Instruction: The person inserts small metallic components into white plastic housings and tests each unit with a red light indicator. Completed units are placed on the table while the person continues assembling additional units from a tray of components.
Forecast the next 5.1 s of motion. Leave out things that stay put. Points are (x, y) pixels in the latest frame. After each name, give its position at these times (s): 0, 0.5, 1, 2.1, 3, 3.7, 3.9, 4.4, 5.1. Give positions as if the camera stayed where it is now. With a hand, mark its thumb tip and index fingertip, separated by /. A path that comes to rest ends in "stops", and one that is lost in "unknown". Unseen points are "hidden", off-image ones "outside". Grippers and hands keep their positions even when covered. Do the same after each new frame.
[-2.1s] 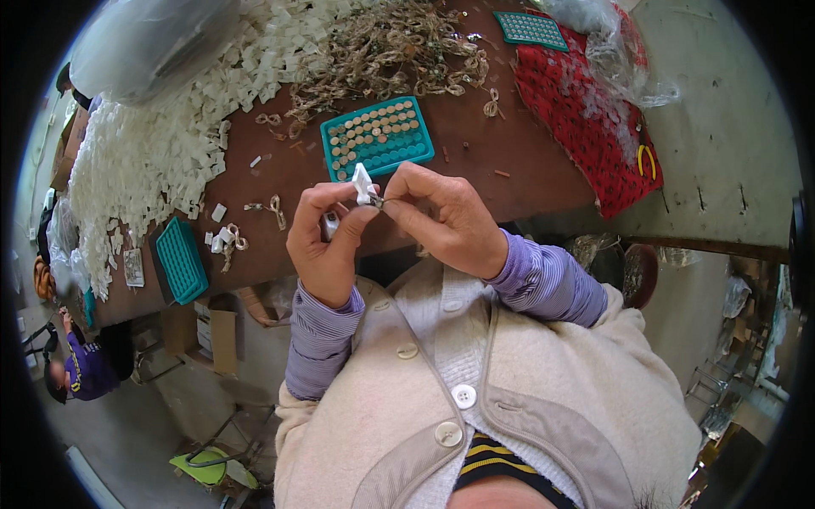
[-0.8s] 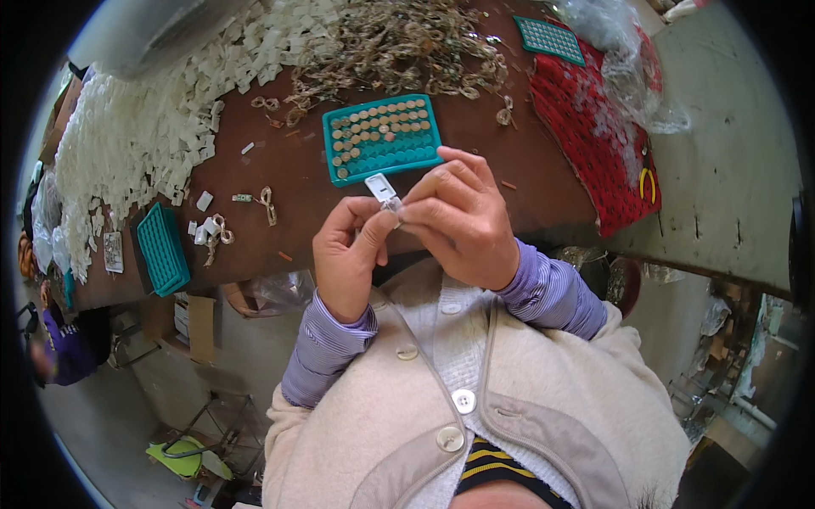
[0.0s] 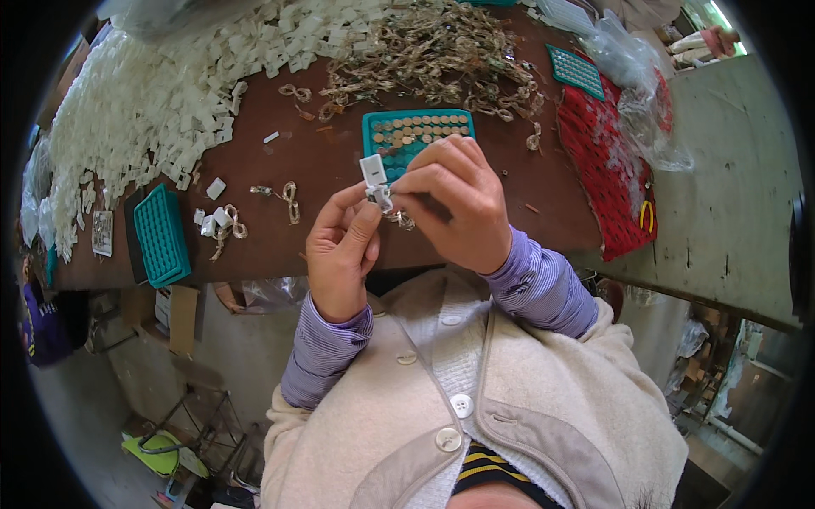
white plastic battery housing: (377, 183) (403, 192) (364, 189) (489, 205) (553, 175) (562, 205) (541, 193) (494, 179) (438, 188)
coiled LED wire string: (404, 219) (424, 235) (389, 224) (496, 232) (569, 190) (558, 234) (542, 224) (495, 227) (455, 221)
coiled LED wire string: (534, 137) (534, 137) (534, 137) (534, 137) (534, 137) (534, 137) (534, 137) (541, 140) (505, 199)
left hand: (369, 207)/(370, 183) (400, 220)/(402, 199) (374, 212)/(369, 193) (483, 217)/(487, 204) (546, 172)/(552, 166) (551, 197)/(553, 197) (535, 180)/(535, 191) (527, 169)/(527, 174) (478, 177)/(467, 155)
right hand: (403, 195)/(405, 188) (425, 213)/(416, 200) (392, 188)/(395, 181) (505, 223)/(525, 219) (587, 140)/(593, 141) (576, 211)/(587, 212) (560, 196)/(567, 193) (552, 157)/(557, 155) (506, 189)/(499, 165)

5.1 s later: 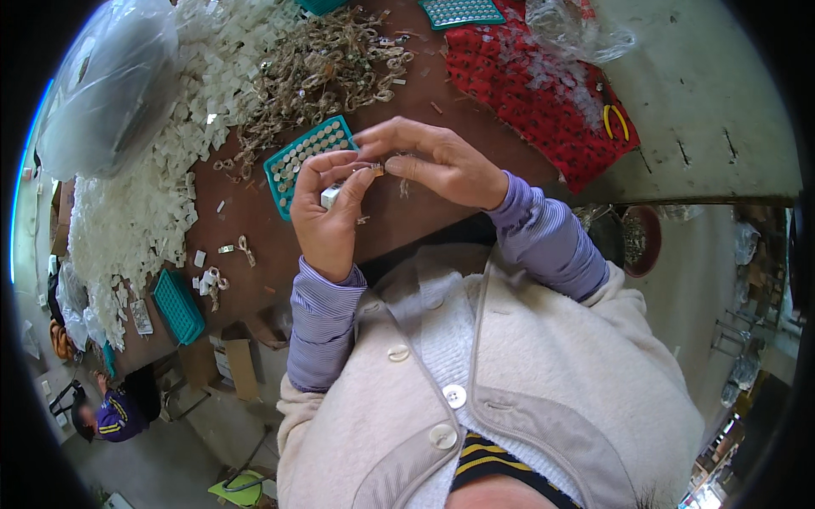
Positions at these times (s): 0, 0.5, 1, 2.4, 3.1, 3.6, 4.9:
white plastic battery housing: (331, 197) (330, 211) hidden (287, 244) (310, 236) (298, 239) (295, 235)
coiled LED wire string: (360, 219) hidden hidden (318, 271) (336, 279) (327, 278) (322, 267)
coiled LED wire string: (397, 178) (378, 171) (377, 196) (362, 248) (381, 210) (343, 220) (332, 239)
left hand: (364, 170)/(348, 155) (363, 179)/(349, 173) (209, 186)/(196, 182) (319, 226)/(302, 209) (334, 218)/(336, 204) (314, 218)/(318, 205) (308, 217)/(317, 202)
right hand: (384, 171)/(369, 152) (386, 180)/(391, 170) (377, 176)/(369, 177) (337, 220)/(342, 218) (371, 213)/(376, 209) (351, 184)/(345, 170) (341, 153)/(331, 144)

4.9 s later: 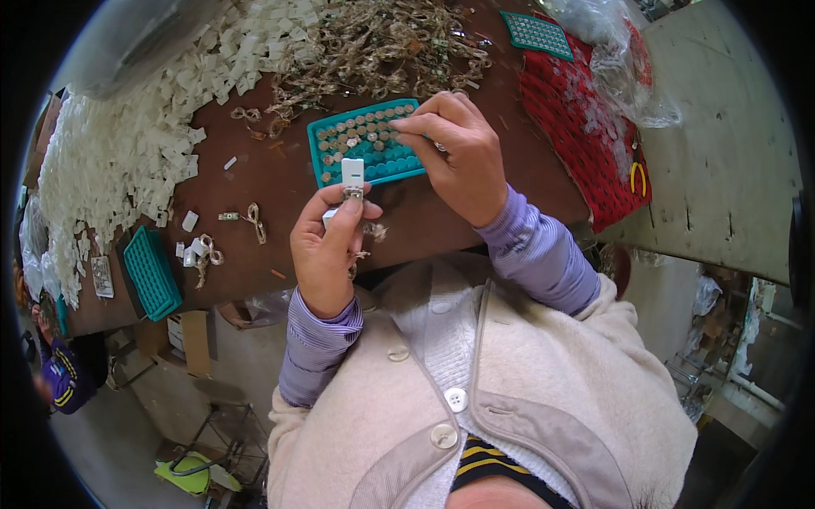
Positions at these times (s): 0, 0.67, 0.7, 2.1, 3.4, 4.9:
white plastic battery housing: (330, 218) (384, 227) (386, 226) (484, 160) (532, 179) (428, 208)
white plastic battery housing: (353, 181) (419, 194) (420, 194) (511, 155) (558, 173) (442, 207)
coiled LED wire string: (357, 261) hidden hidden (484, 209) hidden (452, 257)
coiled LED wire string: (374, 232) (435, 240) (435, 240) (521, 171) (561, 195) hidden
coiled LED wire string: (446, 138) (446, 138) (446, 138) (446, 138) (446, 138) (537, 135)
left hand: (353, 201)/(363, 186) (421, 219)/(413, 194) (422, 218)/(415, 193) (503, 154)/(504, 151) (559, 187)/(556, 166) (471, 204)/(456, 165)
right hand: (410, 141)/(405, 128) (429, 213)/(435, 197) (431, 214)/(436, 198) (568, 109)/(573, 106) (576, 160)/(573, 158) (511, 141)/(519, 140)

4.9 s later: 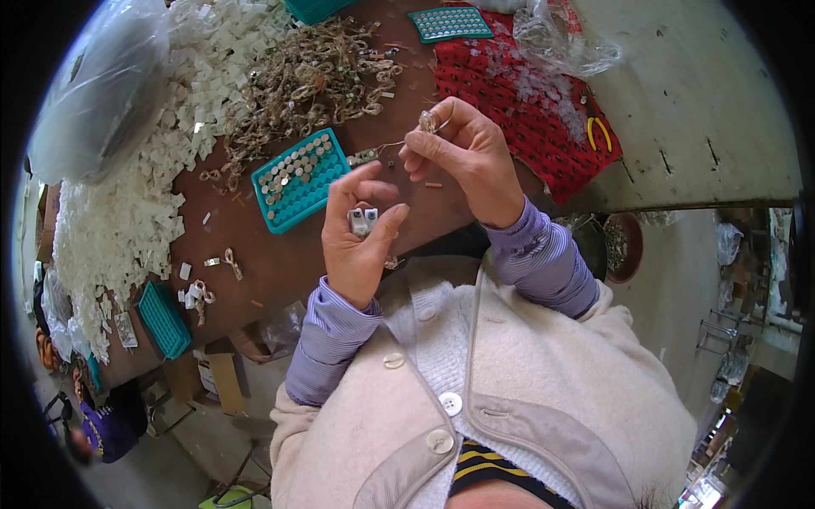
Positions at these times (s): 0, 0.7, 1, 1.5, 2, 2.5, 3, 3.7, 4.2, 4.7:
white plastic battery housing: (358, 221) (315, 247) (314, 257) (306, 264) (276, 266) (249, 268) (271, 276) (283, 275) (310, 269) (295, 271)
white plastic battery housing: (371, 218) (329, 238) (328, 247) (311, 251) (284, 258) (259, 264) (282, 267) (292, 267) hidden hidden
white plastic battery housing: hidden hidden hidden hidden hidden (267, 213) (292, 231) (317, 241) (333, 232) (317, 232)
coiled LED wire string: (391, 262) (348, 281) (357, 283) (330, 291) (305, 298) (283, 303) (309, 301) (330, 300) (347, 299) (332, 303)
coiled LED wire string: (424, 125) (370, 233) (362, 220) (322, 230) (329, 212) (297, 259) (335, 276) (324, 262) (388, 250) (366, 247)
left hand: (397, 208)/(376, 176) (354, 224)/(355, 214) (352, 230)/(341, 212) (333, 240)/(322, 206) (179, 224)/(165, 229) (270, 243)/(268, 227) (298, 247)/(290, 229) (328, 264)/(309, 247) (345, 243)/(336, 232) (324, 244)/(324, 234)
right hand: (410, 138)/(422, 135) (383, 236)/(383, 230) (382, 220)/(392, 217) (355, 228)/(345, 224) (358, 212)/(353, 209) (291, 230)/(286, 230) (316, 240)/(320, 237) (341, 264)/(341, 255) (370, 237)/(377, 234) (354, 238)/(355, 234)

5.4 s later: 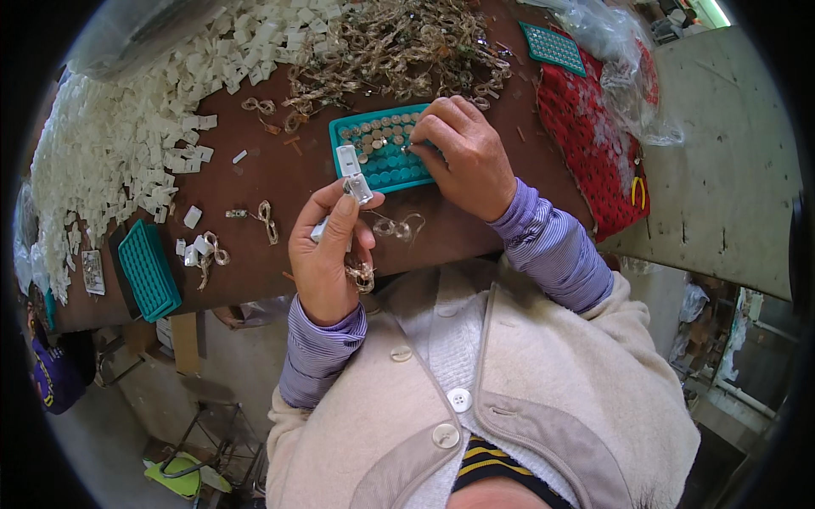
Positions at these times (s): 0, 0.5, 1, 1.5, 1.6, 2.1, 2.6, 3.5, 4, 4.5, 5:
white plastic battery housing: (318, 232) (339, 235) (365, 241) (297, 246) (305, 245) (355, 242) (352, 247) (376, 231) (456, 209) (510, 174) (500, 181)
white plastic battery housing: (354, 174) (377, 179) (412, 195) (319, 197) (329, 196) (400, 195) (391, 216) (428, 203) (505, 193) (541, 174) (544, 173)
coiled LED wire string: (360, 275) (379, 281) (396, 290) (338, 285) (346, 287) (393, 281) (385, 291) (405, 279) (471, 264) (511, 225) (506, 238)
coiled LED wire string: (397, 228) (411, 231) (429, 250) (346, 239) (362, 240) (415, 264) (403, 264) (487, 239) (527, 226) (543, 199) (541, 208)
left hand: (342, 198)/(353, 181) (372, 205)/(369, 177) (409, 226)/(400, 195) (329, 215)/(326, 200) (346, 217)/(339, 198) (405, 221)/(397, 204) (398, 228)/(394, 209) (414, 215)/(420, 198) (500, 204)/(492, 188) (543, 173)/(539, 171) (529, 168)/(535, 163)
right hand: (418, 146)/(418, 136) (418, 183)/(425, 173) (423, 221)/(419, 210) (359, 186)/(352, 179) (366, 199)/(365, 189) (425, 215)/(421, 199) (423, 220)/(415, 200) (451, 196)/(462, 193) (513, 217)/(540, 215) (581, 173)/(591, 162) (560, 190)/(571, 176)

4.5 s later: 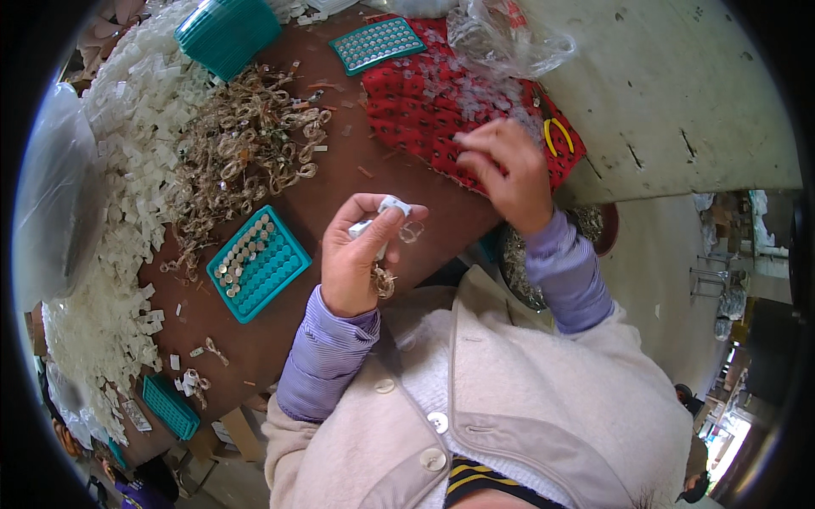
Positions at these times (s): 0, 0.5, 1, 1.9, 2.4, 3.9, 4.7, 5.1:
white plastic battery housing: (359, 229) (349, 246) (340, 273) (375, 242) (344, 231) (306, 300) (267, 323) (257, 338)
white plastic battery housing: (395, 207) (388, 211) (376, 242) (414, 215) (380, 200) (289, 277) (273, 311) (257, 329)
coiled LED wire string: (382, 280) (384, 294) (379, 323) (401, 292) (379, 278) (323, 332) (318, 349) (291, 374)
coiled LED wire string: (410, 232) (404, 248) (392, 277) (418, 251) (396, 219) hidden hidden hidden
coiled LED wire string: hidden hidden hidden hidden hidden (324, 152) (333, 258) (299, 307)
left hand: (393, 207)/(394, 203) (371, 215)/(385, 199) (371, 250)/(376, 232) (412, 221)/(415, 213) (367, 200)/(379, 186) (259, 252)/(307, 273) (298, 285)/(288, 276) (280, 322)/(271, 295)
right hand: (457, 168)/(461, 149) (415, 218)/(412, 202) (400, 254)/(402, 251) (421, 235)/(432, 227) (450, 118)/(459, 114) (338, 144)/(339, 135) (353, 263)/(360, 264) (310, 300)/(306, 302)

